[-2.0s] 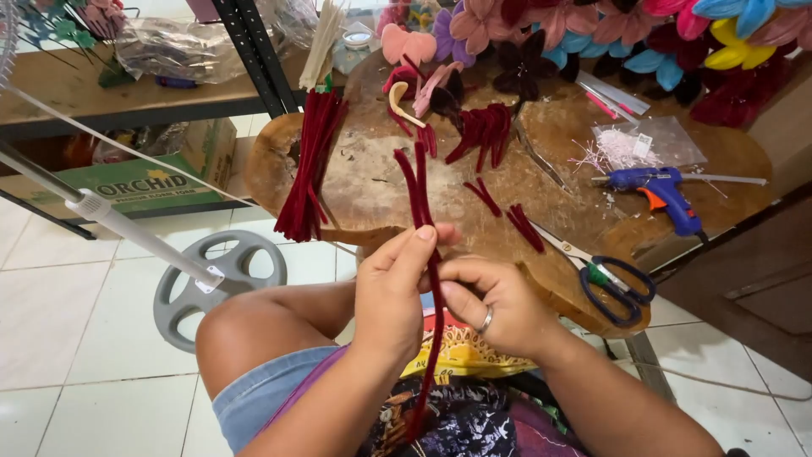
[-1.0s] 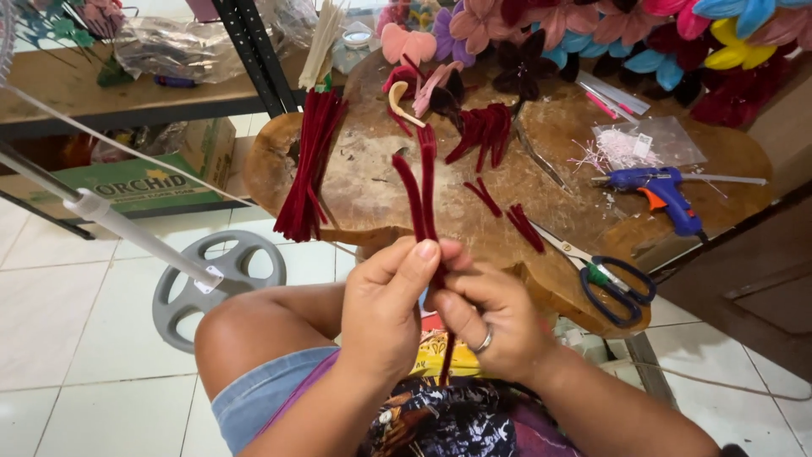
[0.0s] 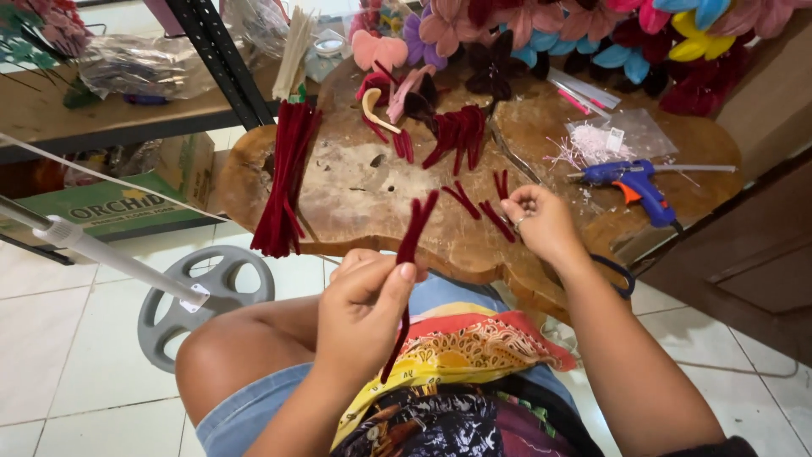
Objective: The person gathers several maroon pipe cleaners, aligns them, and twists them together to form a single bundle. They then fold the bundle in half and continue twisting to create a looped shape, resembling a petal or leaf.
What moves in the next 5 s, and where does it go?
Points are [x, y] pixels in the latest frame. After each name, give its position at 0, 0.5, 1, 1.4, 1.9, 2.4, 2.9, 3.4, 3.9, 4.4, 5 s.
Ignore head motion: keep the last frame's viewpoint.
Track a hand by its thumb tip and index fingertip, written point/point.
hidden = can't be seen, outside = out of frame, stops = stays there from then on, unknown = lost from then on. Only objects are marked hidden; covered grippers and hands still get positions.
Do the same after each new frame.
maroon pipe cleaner bundle with long stem: [405, 269] [441, 264] [413, 253] [391, 246] [407, 251] [395, 255] [424, 264] [445, 275] [464, 290] [455, 278] [456, 284]
short maroon pipe cleaner: [505, 198] [461, 233] [470, 264] [467, 286] [458, 258] [455, 274] [437, 269] [457, 275] [495, 279] [476, 264] [462, 273]
left hand: [409, 268]/[426, 272] [445, 260]/[456, 266] [418, 244]/[431, 242] [392, 229]/[409, 221] [415, 235]/[429, 230] [396, 234]/[409, 231] [427, 251]/[437, 250] [453, 263]/[465, 271] [471, 298]/[488, 307] [464, 278]/[485, 274] [464, 285]/[484, 288]
right hand: [505, 204]/[508, 207] [464, 283]/[459, 268] [461, 304]/[465, 272] [465, 327]/[467, 300] [442, 294]/[447, 265] [436, 300]/[442, 270] [444, 310]/[464, 222] [444, 304]/[444, 250] [464, 305]/[463, 264] [486, 262]/[478, 246] [492, 228]/[476, 227]

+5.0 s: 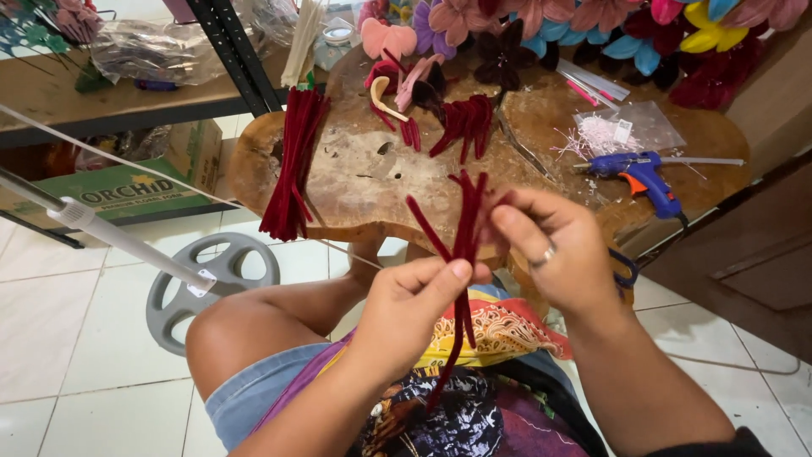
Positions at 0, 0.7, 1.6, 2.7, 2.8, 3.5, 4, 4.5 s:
maroon pipe cleaner bundle with long stem: [461, 267] [448, 246] [464, 268] [471, 273] [474, 275] [478, 280] [478, 281] [470, 279]
short maroon pipe cleaner: [467, 254] [445, 244] [463, 261] [473, 262] [475, 264] [481, 268] [481, 269] [474, 266]
left hand: [468, 267]/[487, 271] [446, 239]/[458, 244] [463, 261]/[471, 270] [479, 275]/[470, 317] [484, 279]/[507, 273] [487, 286]/[514, 280] [486, 287]/[512, 282] [477, 283]/[464, 326]
right hand: [497, 213]/[481, 212] [473, 262]/[457, 218] [476, 290]/[489, 274] [484, 279]/[479, 249] [486, 288]/[484, 252] [493, 299]/[492, 258] [492, 298]/[494, 259] [480, 292]/[483, 248]

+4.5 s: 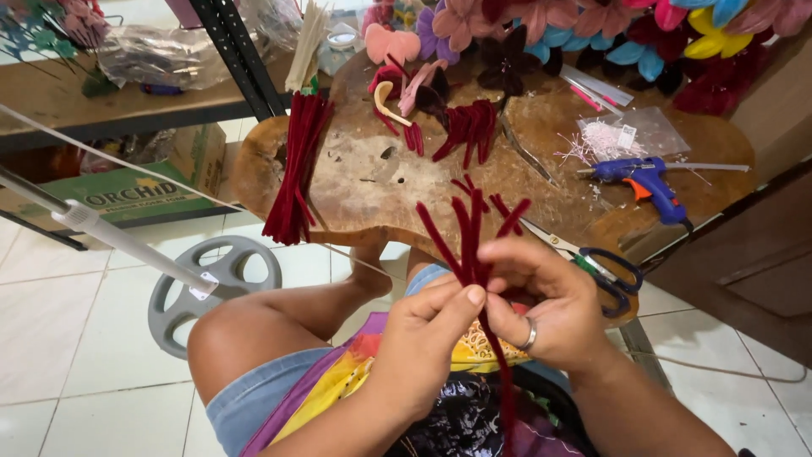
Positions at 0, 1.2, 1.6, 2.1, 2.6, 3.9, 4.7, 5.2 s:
maroon pipe cleaner bundle with long stem: [473, 284] [407, 267] [425, 269] [451, 262] [434, 265] [413, 244] [422, 252] [432, 255]
short maroon pipe cleaner: [477, 272] [409, 259] [428, 261] [455, 255] [437, 257] hidden hidden hidden
short maroon pipe cleaner: [506, 213] [506, 204] [505, 200] [518, 263] [502, 237] [477, 252] [437, 253] [449, 259]
left hand: [480, 289]/[467, 332] [412, 262]/[431, 257] [430, 264]/[451, 256] [451, 264]/[462, 262] [442, 261]/[460, 256] [412, 241]/[429, 230] [424, 238]/[436, 232] [445, 238]/[452, 248]
right hand: [483, 297]/[487, 253] [508, 217]/[511, 223] [516, 214]/[514, 219] [477, 273]/[476, 253] [499, 236]/[498, 238] [466, 276]/[468, 257] [451, 271]/[461, 232] [443, 286]/[447, 237]

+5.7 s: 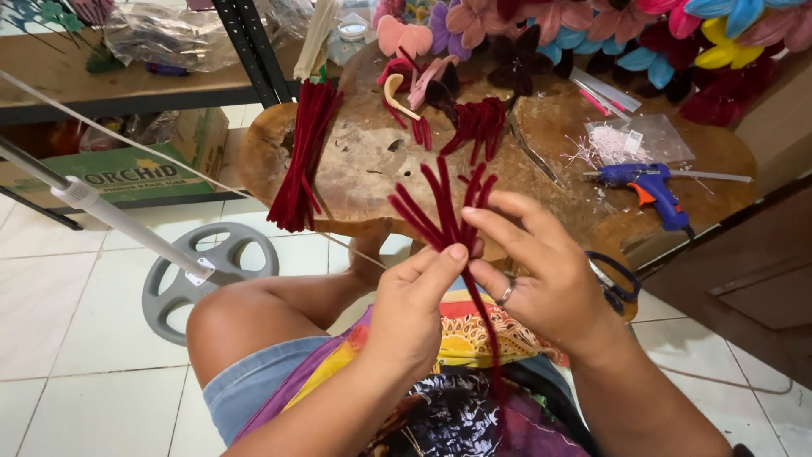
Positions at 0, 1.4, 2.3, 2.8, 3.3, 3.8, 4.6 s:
maroon pipe cleaner bundle with long stem: [458, 254] [478, 272] [458, 265] [386, 239] [426, 245] [426, 247] [406, 226]
short maroon pipe cleaner: [468, 244] [486, 259] [469, 253] [395, 232] hidden hidden hidden
short maroon pipe cleaner: [481, 191] [481, 191] [473, 187] [471, 186] [446, 235] [461, 249] [477, 241]
left hand: [464, 251]/[473, 256] [486, 275]/[510, 276] [461, 264]/[430, 311] [387, 230]/[399, 245] [423, 250]/[431, 261] [429, 243]/[443, 236] [406, 219]/[418, 230]
right hand: [469, 261]/[472, 213] [490, 284]/[490, 256] [523, 220]/[503, 203] [478, 201]/[485, 200] [454, 263]/[455, 255] [460, 264]/[462, 260] [473, 265]/[474, 251]

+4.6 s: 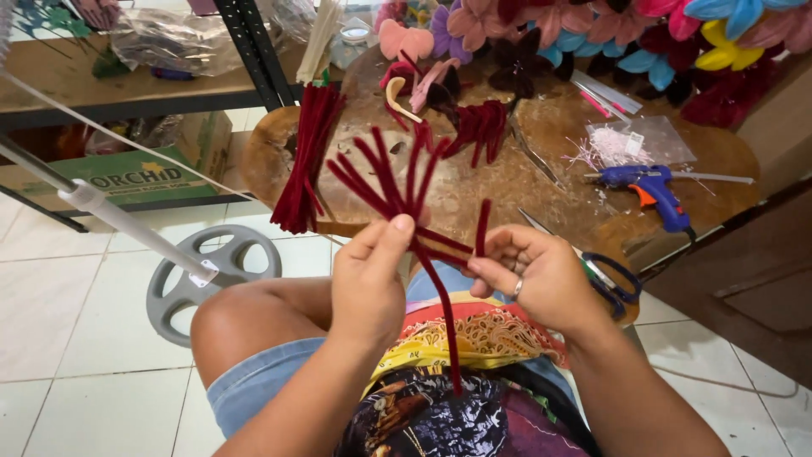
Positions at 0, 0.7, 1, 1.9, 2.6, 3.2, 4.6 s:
maroon pipe cleaner bundle with long stem: [407, 228] [431, 244] [440, 251] [463, 264] [466, 268] [472, 274] [453, 269]
short maroon pipe cleaner: [478, 244] [446, 246] [448, 251] [470, 260] [470, 261] [475, 268] [465, 263]
left hand: [408, 221]/[419, 232] [418, 242]/[420, 267] [438, 236]/[438, 268] [462, 264]/[466, 280] [467, 268]/[460, 294] [476, 278]/[482, 303] [452, 269]/[444, 305]
right hand: [475, 267]/[475, 253] [455, 266]/[464, 221] [454, 271]/[460, 224] [471, 281]/[459, 238] [475, 282]/[468, 254] [487, 283]/[475, 256] [497, 252]/[492, 248]

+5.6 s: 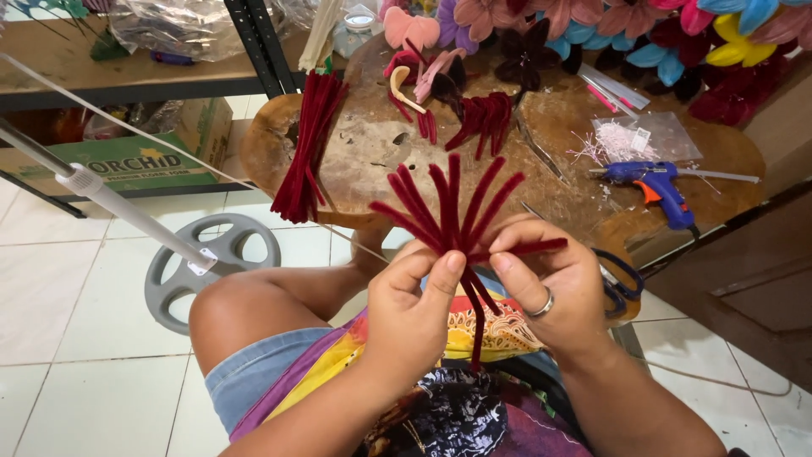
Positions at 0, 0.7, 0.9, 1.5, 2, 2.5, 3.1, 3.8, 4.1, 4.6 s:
maroon pipe cleaner bundle with long stem: [457, 258] [462, 263] [463, 265] [462, 264] [468, 268] [437, 238] [443, 227] [457, 226] stops
left hand: [457, 255]/[448, 293] [463, 262]/[449, 298] [465, 264]/[469, 278] [463, 263]/[451, 298] [474, 271]/[471, 291] [436, 233]/[432, 276] [434, 233]/[448, 243] [465, 222]/[466, 229] [467, 211]/[457, 222] [465, 211]/[454, 211]
right hand: [495, 258]/[495, 252] [499, 246]/[490, 250] [500, 247]/[494, 250] [497, 245]/[485, 249] [478, 245]/[467, 235] [461, 262]/[473, 228] [445, 238]/[455, 222] [449, 231]/[453, 229] [459, 240]/[458, 235] [463, 244]/[459, 238]

